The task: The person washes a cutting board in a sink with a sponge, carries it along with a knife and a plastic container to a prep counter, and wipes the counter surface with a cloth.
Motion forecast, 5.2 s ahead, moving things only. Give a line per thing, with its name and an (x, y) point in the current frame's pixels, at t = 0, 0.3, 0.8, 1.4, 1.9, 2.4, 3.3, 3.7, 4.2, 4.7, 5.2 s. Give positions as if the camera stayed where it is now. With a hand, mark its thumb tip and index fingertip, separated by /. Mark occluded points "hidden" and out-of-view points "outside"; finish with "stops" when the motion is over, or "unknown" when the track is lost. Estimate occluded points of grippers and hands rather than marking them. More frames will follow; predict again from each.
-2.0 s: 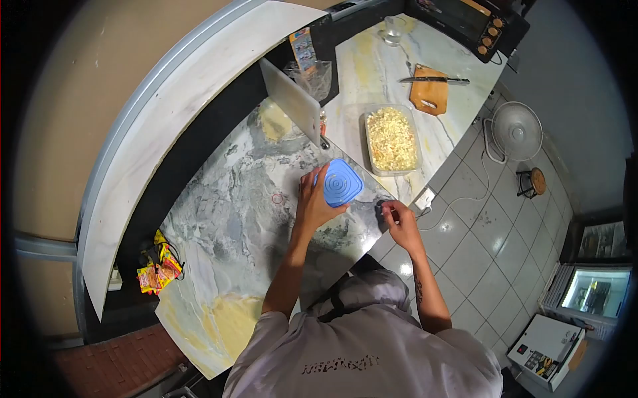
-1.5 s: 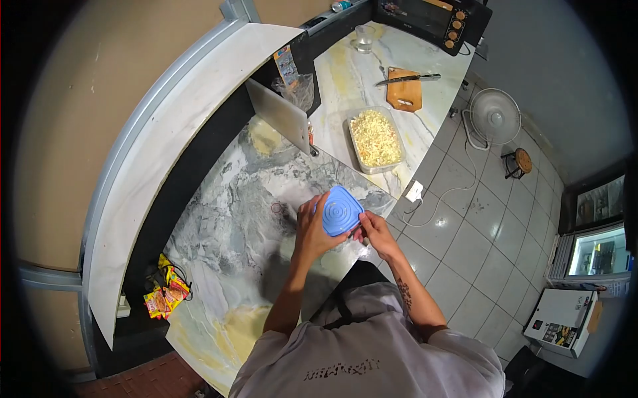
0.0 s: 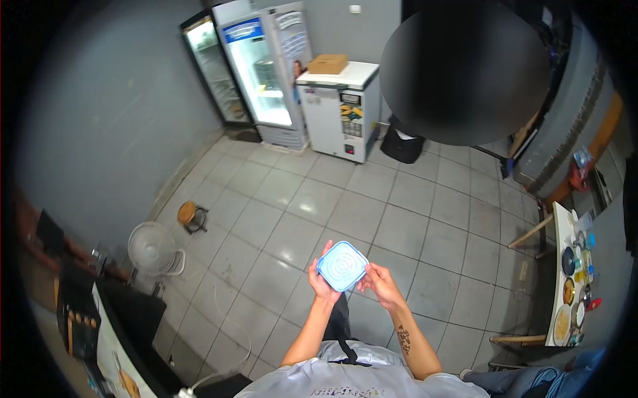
blue square plastic lid: (342, 266) (393, 193) (470, 164) (527, 165) (559, 175) (581, 180) (592, 188) (586, 194) (547, 170) (509, 165) (446, 209)
left hand: (313, 260)/(335, 243) (375, 176)/(392, 175) (465, 148)/(474, 154) (515, 147)/(516, 153) (553, 158)/(553, 164) (570, 162)/(570, 166) (580, 178)/(580, 182) (580, 199)/(577, 202) (549, 186)/(545, 183) (517, 181)/(513, 180) (488, 227)/(478, 231)
right hand: (367, 267)/(361, 274) (410, 203)/(404, 209) (479, 175)/(475, 177) (532, 173)/(529, 173) (562, 180)/(559, 179) (583, 183)/(581, 184) (590, 189)/(591, 190) (583, 191)/(582, 190) (544, 163)/(544, 164) (508, 158)/(509, 159) (445, 202)/(446, 202)

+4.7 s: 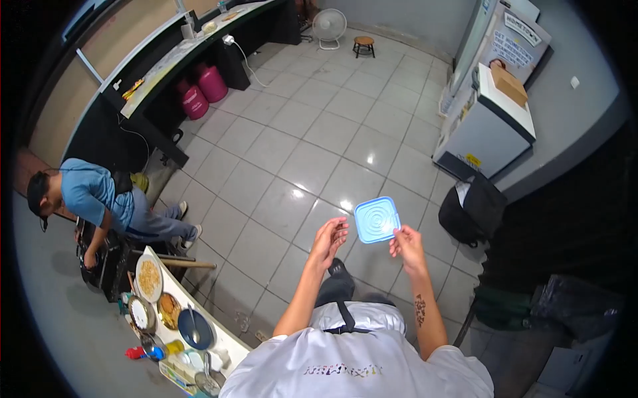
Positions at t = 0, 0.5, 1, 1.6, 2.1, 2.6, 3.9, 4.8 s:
blue square plastic lid: (377, 220) (338, 133) (248, 70) (226, 44) (193, 40) (171, 31) (174, 23) (174, 23)
left hand: (333, 222)/(342, 222) (281, 128)/(285, 127) (232, 75)/(234, 77) (219, 45)/(218, 47) (188, 39)/(186, 41) (166, 30)/(165, 31) (175, 23)/(174, 23) (179, 19)/(179, 20)
right hand: (395, 230)/(394, 236) (345, 130)/(348, 134) (254, 64)/(254, 67) (231, 39)/(231, 41) (207, 32)/(207, 34) (201, 36)/(199, 38) (213, 26)/(212, 29) (205, 27)/(205, 29)

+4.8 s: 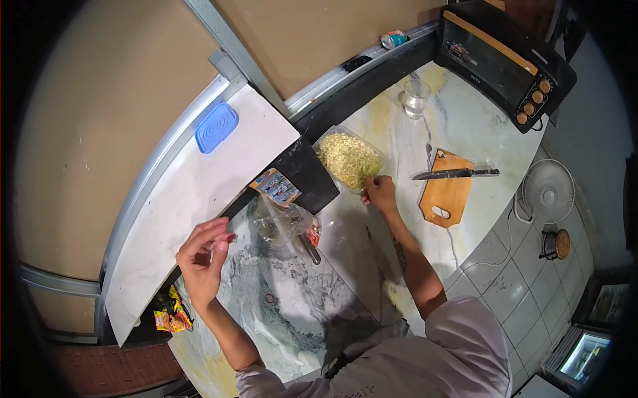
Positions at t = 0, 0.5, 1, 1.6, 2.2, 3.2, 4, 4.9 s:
clear plastic container of chopped vegetables: (349, 159) (349, 159) (378, 168) (402, 251) (376, 301) (167, 198) (166, 183) (166, 183)
yellow and dark grey cloth: (161, 301) (161, 301) (161, 301) (161, 301) (161, 301) (161, 301) (161, 301) (150, 311)
left hand: (227, 240)/(225, 227) (278, 301)/(282, 289) (267, 333)/(268, 323) (365, 292)/(354, 270) (347, 314)/(333, 306) (132, 235)/(136, 246) (198, 331)/(197, 327) (134, 321)/(133, 317)
right hand: (367, 178)/(366, 190) (364, 178)/(362, 191) (398, 185)/(395, 196) (432, 283)/(426, 285) (407, 323)/(407, 324) (189, 212)/(194, 208) (260, 317)/(260, 319) (253, 332)/(255, 334)

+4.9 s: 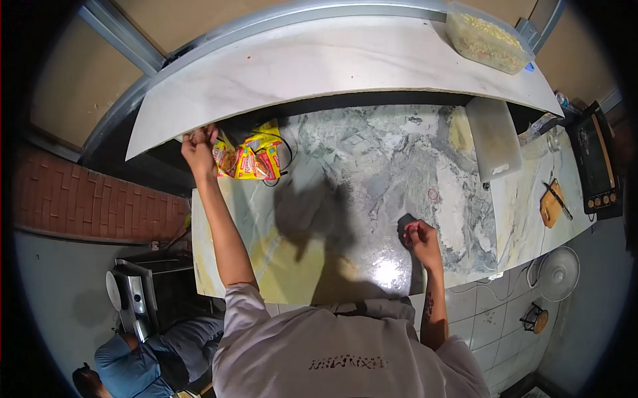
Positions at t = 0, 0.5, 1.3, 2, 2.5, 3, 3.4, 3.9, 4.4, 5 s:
yellow and dark grey cloth: (231, 130) (206, 187) (459, 257) (482, 262) (484, 265) (480, 250) (469, 232) (462, 190) (447, 153) (454, 166)
left hand: (199, 128)/(200, 123) (154, 201)/(159, 189) (453, 221)/(450, 221) (473, 224)/(461, 225) (486, 239)/(480, 241) (477, 254)/(483, 231) (467, 237)/(464, 215) (457, 195)/(453, 174) (449, 153)/(440, 139) (451, 173)/(445, 153)
right hand: (411, 226)/(407, 229) (401, 237)/(399, 235) (459, 262)/(474, 255) (510, 266)/(510, 259) (514, 276)/(512, 268) (477, 256)/(494, 242) (462, 236)/(484, 216) (457, 192)/(474, 168) (443, 146)/(446, 126) (452, 150)/(465, 135)

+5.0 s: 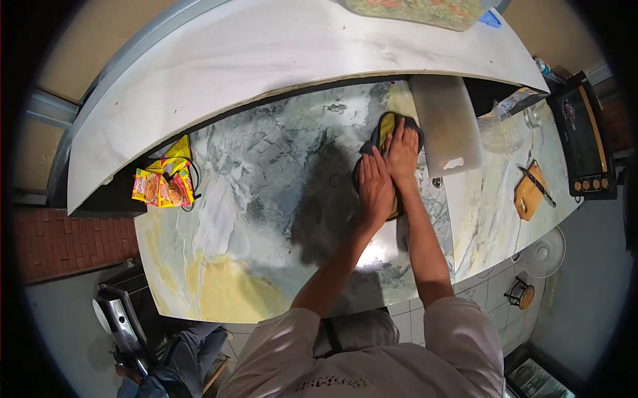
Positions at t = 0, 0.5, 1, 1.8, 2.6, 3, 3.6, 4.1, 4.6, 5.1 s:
yellow and dark grey cloth: (389, 162) (348, 141) (328, 200) (229, 184) (253, 155) (257, 161) (271, 153) (287, 151) (292, 191) (298, 145)
left hand: (384, 172)/(373, 148) (359, 156)/(337, 139) (327, 218)/(309, 200) (222, 200)/(194, 190) (251, 147)/(239, 130) (253, 150)/(239, 129) (263, 137)/(263, 114) (282, 133)/(276, 107) (289, 184)/(291, 159) (287, 130)/(288, 113)
right hand: (388, 140)/(406, 119) (336, 116)/(337, 99) (325, 179)/(348, 155) (219, 171)/(201, 159) (253, 138)/(267, 119) (254, 157)/(252, 131) (271, 136)/(285, 116) (292, 119)/(306, 97) (298, 189)/(314, 162) (303, 120)/(321, 105)

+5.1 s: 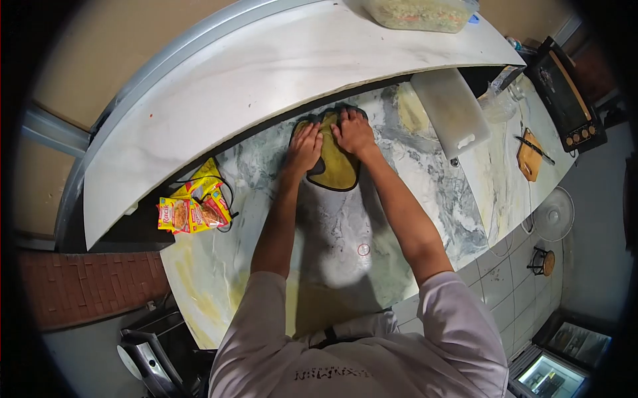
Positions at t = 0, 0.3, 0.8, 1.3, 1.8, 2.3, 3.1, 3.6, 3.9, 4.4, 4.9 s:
yellow and dark grey cloth: (331, 149) (335, 162) (353, 235) (348, 222) (348, 221) (295, 218) (270, 173) (268, 177) (267, 177) (268, 201) (306, 225)
left hand: (319, 137)/(317, 122) (333, 157)/(329, 135) (349, 231)/(354, 212) (366, 247)/(359, 218) (362, 255)/(359, 251) (257, 208)/(266, 207) (216, 156)/(220, 153) (257, 201)/(255, 198) (259, 196)/(254, 181) (275, 232)/(252, 215) (329, 261)/(314, 242)
right hand: (334, 126)/(346, 111) (341, 159)/(355, 132) (371, 232)/(383, 211) (362, 224)/(368, 193) (387, 228)/(378, 216) (330, 202)/(321, 197) (317, 148)/(307, 142) (289, 195)/(280, 192) (279, 201)/(271, 184) (290, 216)/(284, 212) (337, 237)/(326, 232)

